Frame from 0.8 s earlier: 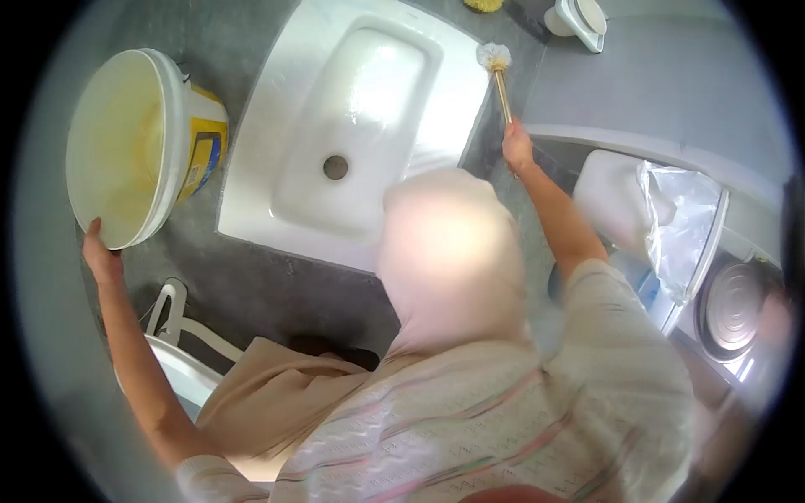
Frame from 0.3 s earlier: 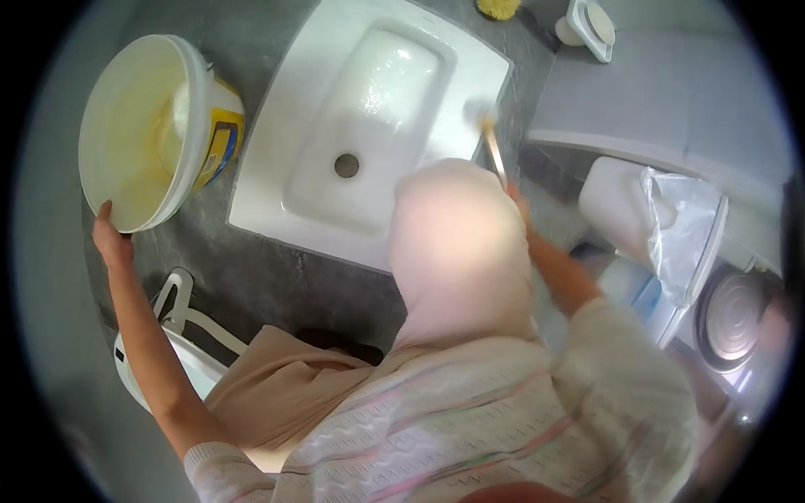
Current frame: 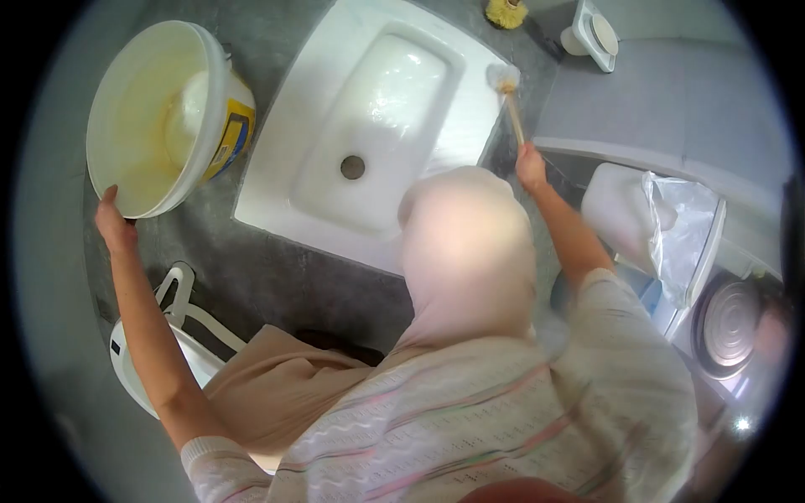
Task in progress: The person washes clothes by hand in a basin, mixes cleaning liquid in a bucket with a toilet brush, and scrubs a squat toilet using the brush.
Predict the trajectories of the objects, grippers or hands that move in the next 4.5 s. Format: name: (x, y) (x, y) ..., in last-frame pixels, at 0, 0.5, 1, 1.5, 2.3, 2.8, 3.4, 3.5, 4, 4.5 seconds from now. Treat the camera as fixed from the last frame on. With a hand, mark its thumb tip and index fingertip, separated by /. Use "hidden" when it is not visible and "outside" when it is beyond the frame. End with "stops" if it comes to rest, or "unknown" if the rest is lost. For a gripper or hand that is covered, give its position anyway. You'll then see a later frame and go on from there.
white bucket with yellow label: (167, 119) (168, 117) (168, 115) (169, 115) (170, 114) (173, 113) (193, 116) stops
white toilet brush with gold handle: (512, 107) (489, 129) (469, 121) (475, 94) (466, 81) (460, 92) (367, 113) (369, 121) (520, 355) outside
left hand: (113, 186)/(116, 182) (114, 185)/(116, 180) (113, 184)/(117, 179) (114, 181)/(117, 177) (114, 179)/(118, 177) (115, 177)/(119, 174) (106, 224)/(109, 227) (112, 242)/(112, 242) (228, 455)/(209, 432) outside
right hand: (515, 158)/(517, 164) (514, 159)/(515, 157) (505, 148)/(510, 149) (510, 142)/(516, 144) (503, 130)/(506, 132) (492, 132)/(488, 147) (443, 128)/(444, 177) (454, 143)/(456, 198) (647, 354)/(638, 438) outside

